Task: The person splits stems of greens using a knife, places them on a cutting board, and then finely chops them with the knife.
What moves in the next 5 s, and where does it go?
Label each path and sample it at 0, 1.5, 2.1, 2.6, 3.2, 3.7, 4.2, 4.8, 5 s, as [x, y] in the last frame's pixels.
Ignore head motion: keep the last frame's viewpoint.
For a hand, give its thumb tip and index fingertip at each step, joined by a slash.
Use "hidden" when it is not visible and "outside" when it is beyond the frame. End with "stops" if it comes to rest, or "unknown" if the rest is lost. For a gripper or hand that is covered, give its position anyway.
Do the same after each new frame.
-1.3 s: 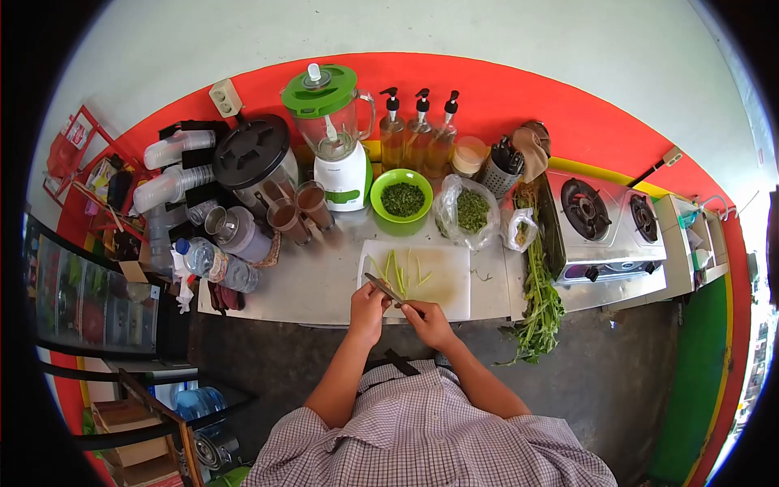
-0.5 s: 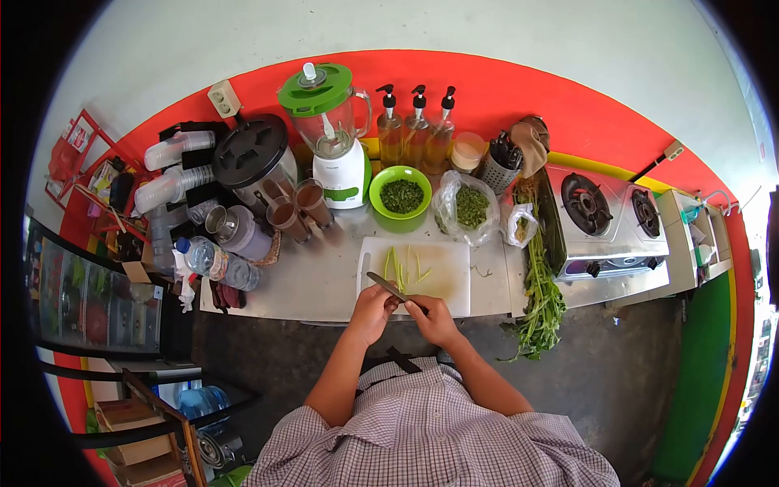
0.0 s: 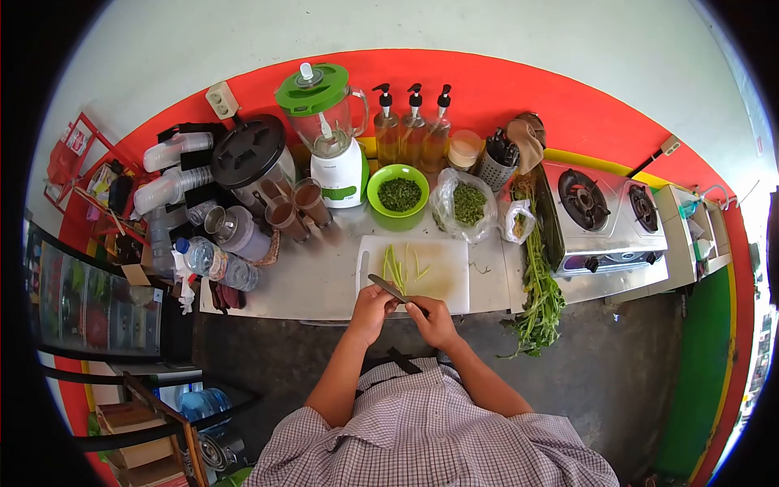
kitchen knife: [396, 293] [393, 295] [394, 297] [395, 292] [405, 286] [402, 282] [402, 284] [418, 290] [423, 289]
single green stem: [398, 289] [401, 290] [401, 292] [404, 292] [414, 293] [415, 288] [411, 298] [422, 305] [424, 306]
left hand: [393, 289]/[397, 291] [399, 287]/[399, 286] [396, 287]/[395, 292] [401, 295]/[406, 293] [406, 292]/[414, 286] [414, 297]/[413, 296] [407, 299]/[403, 297] [426, 315]/[421, 310] [428, 317]/[423, 312]
right hand: [410, 305]/[408, 304] [407, 307]/[407, 303] [406, 309]/[405, 304] [413, 309]/[408, 306] [419, 301]/[417, 298] [422, 303]/[419, 293] [417, 308]/[425, 301] [427, 306]/[419, 306] [430, 307]/[420, 308]

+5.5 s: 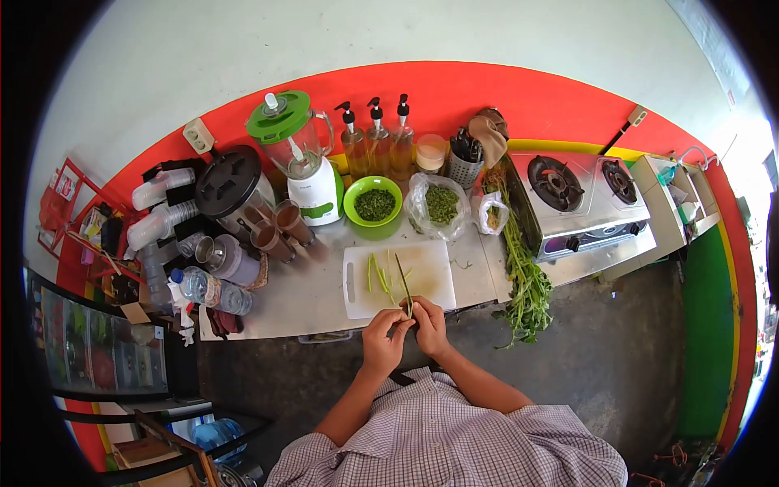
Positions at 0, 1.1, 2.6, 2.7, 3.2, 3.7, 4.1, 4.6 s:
kitchen knife: [405, 287] [454, 278] [366, 282] [357, 283] [345, 271] [349, 265] [343, 273] [359, 291]
small bunch of green stems: [370, 273] [374, 268] [346, 273] [337, 268] [320, 247] [334, 254] [329, 267] [343, 274]
left hand: [411, 320]/[404, 317] [384, 274]/[381, 277] [345, 277]/[350, 274] [338, 274]/[343, 270] [319, 252]/[324, 246] [337, 261]/[345, 258] [323, 262]/[331, 261] [336, 267]/[340, 267]
right hand: [415, 304]/[403, 307] [459, 287]/[450, 293] [381, 298]/[377, 304] [371, 295]/[367, 302] [354, 280]/[347, 291] [362, 281]/[353, 294] [356, 288]/[347, 302] [371, 304]/[363, 311]

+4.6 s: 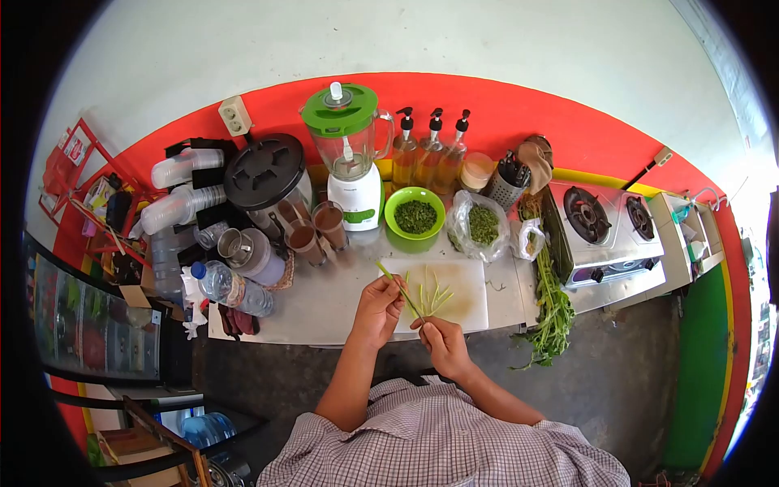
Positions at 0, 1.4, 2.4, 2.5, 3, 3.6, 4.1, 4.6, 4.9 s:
kitchen knife: [415, 309] [407, 279] [424, 280] [424, 283] [418, 286] [422, 290] [399, 314] [407, 311] [407, 310]
small bunch of green stems: [399, 290] [419, 295] [410, 299] [409, 301] [406, 302] [396, 291] [393, 290] [408, 296] [411, 295]
left hand: [395, 283]/[399, 284] [421, 303]/[420, 302] [411, 302]/[413, 303] [412, 301]/[414, 303] [413, 304]/[412, 309] [405, 304]/[408, 309] [398, 301]/[401, 306] [409, 305]/[414, 312] [411, 307]/[416, 312]
right hand: [427, 324]/[415, 330] [429, 308]/[431, 304] [418, 309]/[419, 313] [419, 307]/[423, 310] [416, 314]/[424, 316] [417, 317]/[419, 322] [415, 332]/[416, 332] [420, 328]/[419, 328] [421, 328]/[420, 324]

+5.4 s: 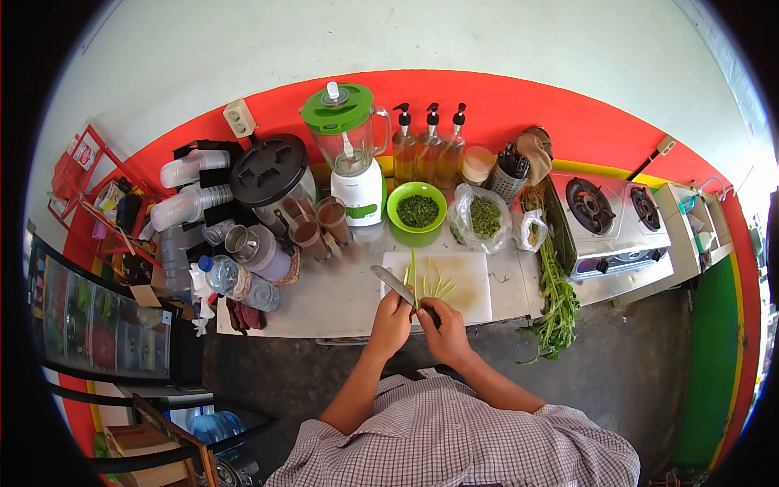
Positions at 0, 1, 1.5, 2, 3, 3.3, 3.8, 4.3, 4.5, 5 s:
kitchen knife: [403, 291] [421, 273] [429, 274] [424, 279] [430, 277] [447, 272] [448, 282] [435, 289] [422, 294] [435, 297]
small bunch of green stems: [414, 284] [434, 281] [423, 300] [424, 295] [424, 299] [402, 289] [389, 299] [379, 300] [379, 297] [389, 290]
pile of split stem strips: [436, 285] [436, 285] [436, 285] [436, 285] [436, 285] [436, 285] [436, 285] [417, 290] [405, 290] [412, 282]
left hand: [410, 294]/[415, 297] [427, 293]/[428, 293] [428, 302]/[428, 301] [424, 304]/[428, 302] [418, 311]/[428, 310] [406, 295]/[409, 296] [397, 298]/[392, 305] [388, 302]/[386, 295] [383, 301]/[377, 289] [396, 289]/[394, 282]
right hand: [421, 312]/[423, 304] [435, 297]/[437, 282] [438, 298]/[437, 285] [433, 307]/[427, 284] [433, 300]/[428, 278] [447, 288]/[438, 274] [444, 306]/[449, 295] [434, 324]/[441, 303] [428, 324]/[430, 303] [438, 320]/[441, 303]

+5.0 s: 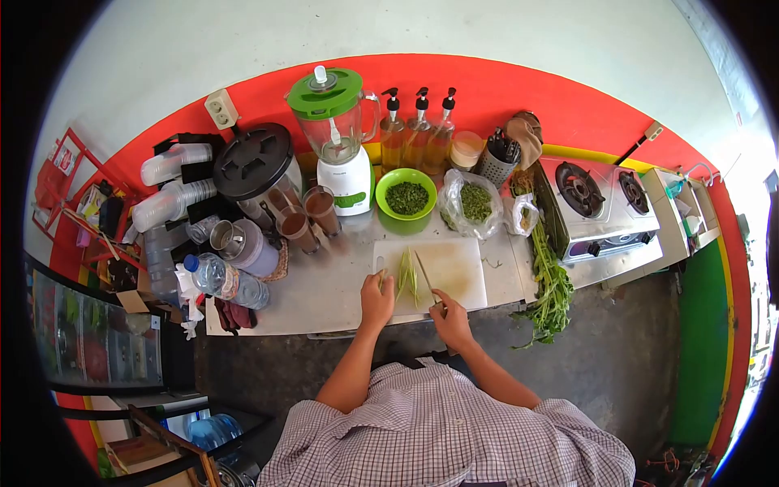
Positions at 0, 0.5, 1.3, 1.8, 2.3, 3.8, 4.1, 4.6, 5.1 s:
kitchen knife: [430, 285] [426, 273] [424, 281] [423, 286] [414, 278] [404, 283] [413, 279] stops
small bunch of green stems: [382, 280] [397, 275] [410, 269] [417, 279] [423, 280] [413, 278] [420, 279] [418, 279] [417, 286]
left hand: [389, 279]/[387, 272] [402, 276]/[402, 270] [412, 278]/[415, 277] [417, 285]/[425, 284] [421, 290]/[426, 281] [408, 281]/[411, 279] [416, 283]/[414, 280] [416, 282]/[414, 283] [416, 285]/[414, 287]
right hand: [435, 308]/[437, 291] [417, 304]/[419, 297] [432, 301]/[425, 310] [432, 303]/[426, 310] [430, 298]/[432, 295] [422, 299]/[428, 302] [429, 296]/[432, 297] [427, 297]/[434, 300] [428, 294]/[424, 271]

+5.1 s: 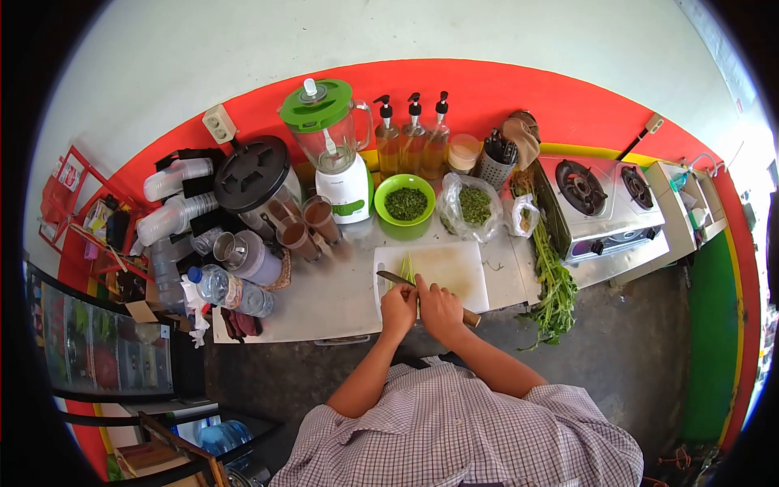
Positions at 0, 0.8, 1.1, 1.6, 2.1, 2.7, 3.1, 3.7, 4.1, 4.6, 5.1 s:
kitchen knife: [411, 285] [426, 278] [420, 282] [407, 288] [407, 293] [414, 276] [414, 279] [450, 281] [422, 289] [393, 268] [399, 285]
small bunch of green stems: [416, 291] [408, 285] [412, 290] [414, 294] [417, 297] [410, 301] [384, 287] [391, 264] [379, 282] [384, 274] [384, 269]
left hand: [415, 291]/[414, 292] [406, 285]/[407, 281] [414, 287]/[418, 291] [408, 289]/[413, 286] [412, 293]/[417, 289] [411, 294]/[415, 291] [396, 286]/[392, 282] [394, 272]/[389, 272] [379, 284]/[377, 283] [383, 281]/[382, 272] [383, 276]/[376, 259]
right hand: [427, 299]/[422, 276] [431, 290]/[419, 282] [427, 300]/[416, 288] [424, 309]/[421, 284] [424, 310]/[423, 289] [429, 296]/[425, 291] [425, 295]/[425, 301] [449, 304]/[457, 303] [429, 314]/[438, 315] [409, 291]/[417, 291] [412, 301]/[412, 305]

